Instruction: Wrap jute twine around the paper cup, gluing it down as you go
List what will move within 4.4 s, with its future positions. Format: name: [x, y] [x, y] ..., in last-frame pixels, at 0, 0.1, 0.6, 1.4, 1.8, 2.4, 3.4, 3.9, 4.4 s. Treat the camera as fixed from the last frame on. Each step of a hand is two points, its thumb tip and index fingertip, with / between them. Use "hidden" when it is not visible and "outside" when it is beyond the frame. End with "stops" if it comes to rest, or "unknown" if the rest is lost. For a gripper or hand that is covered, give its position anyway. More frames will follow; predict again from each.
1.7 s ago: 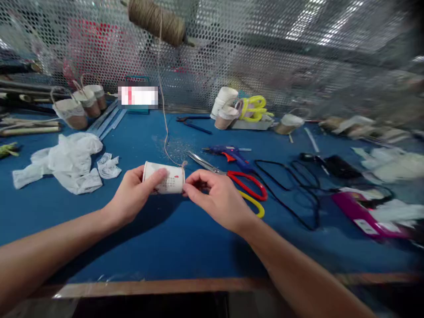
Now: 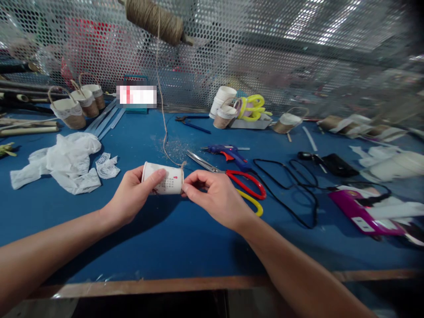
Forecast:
white paper cup: [164, 179] [163, 179] [165, 181] [163, 180] [164, 176] [169, 190] [159, 175] stops
blue hot glue gun: [228, 154] [228, 154] [228, 154] [228, 154] [228, 154] [228, 154] [230, 135] [224, 174] hidden
strand of jute twine: [166, 135] [165, 135] [166, 135] [166, 133] [166, 127] [153, 134] [155, 130] stops
left hand: [168, 169]/[169, 173] [167, 169]/[168, 173] [168, 171]/[170, 176] [168, 164]/[171, 175] [169, 170]/[172, 170] [176, 185]/[176, 190] [167, 169]/[167, 174] stops
right hand: [184, 186]/[183, 191] [184, 184]/[182, 190] [184, 188]/[182, 192] [185, 190]/[185, 196] [195, 167]/[190, 171] [191, 178]/[165, 181] [222, 150]/[224, 151] [210, 183]/[214, 191] unknown

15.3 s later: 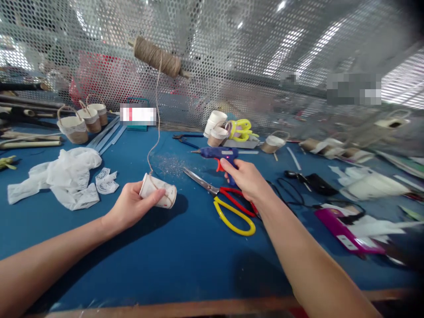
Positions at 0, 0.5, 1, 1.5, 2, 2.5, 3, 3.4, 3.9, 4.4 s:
white paper cup: [158, 192] [164, 198] [168, 206] [168, 210] [171, 213] [169, 212] [168, 210] [167, 210] [166, 208] [164, 206]
blue hot glue gun: [221, 156] [220, 161] [218, 168] stops
strand of jute twine: [157, 144] [155, 145] [167, 157] [188, 152] [183, 154] [179, 154] [176, 153] [174, 151] [170, 152] [168, 150]
left hand: [165, 190]/[167, 196] [168, 204]/[167, 212] [174, 208]/[175, 213] [177, 206]/[176, 209] [181, 215]/[181, 214] [175, 215]/[179, 214] [173, 216]/[176, 217] [172, 217]/[176, 218] [171, 210]/[172, 213] [170, 202]/[171, 205]
right hand: [219, 158]/[220, 169] [191, 165]/[190, 175] [175, 174]/[170, 177] [203, 167]/[200, 171] [194, 170]/[191, 174] [192, 174]/[190, 178] [187, 179]/[186, 184] [183, 184]/[182, 190] [177, 190]/[176, 196] [176, 191]/[176, 200]

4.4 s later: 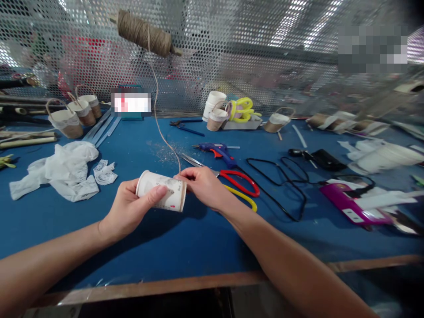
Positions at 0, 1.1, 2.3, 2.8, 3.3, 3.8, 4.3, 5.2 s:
white paper cup: [162, 192] [156, 177] [157, 179] [163, 186] [162, 194] [160, 190] [156, 184] [156, 182]
blue hot glue gun: [217, 151] [217, 151] [217, 151] [217, 151] [217, 151] [218, 144] [219, 139] [216, 179]
strand of jute twine: [163, 136] [157, 136] [158, 137] [159, 137] [148, 142] [145, 140] [142, 140] [146, 142]
left hand: [166, 187]/[168, 190] [162, 182]/[164, 179] [164, 175]/[164, 175] [168, 186]/[168, 185] [168, 185]/[168, 194] [165, 181]/[166, 188] [162, 175]/[162, 183] [161, 171]/[161, 181]
right hand: [174, 177]/[175, 186] [177, 177]/[178, 183] [174, 183]/[177, 187] [183, 169]/[172, 174] [178, 183]/[157, 180] [198, 151]/[195, 148] [219, 151]/[221, 143] [215, 190]/[204, 195]

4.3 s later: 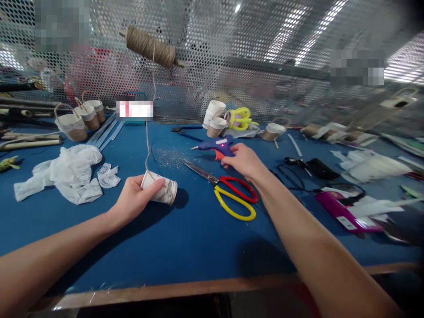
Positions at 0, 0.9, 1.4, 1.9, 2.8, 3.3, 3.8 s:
blue hot glue gun: [219, 147] [216, 184] [215, 186] [214, 189] stops
right hand: [219, 157]/[221, 150] [217, 196]/[205, 200] unknown

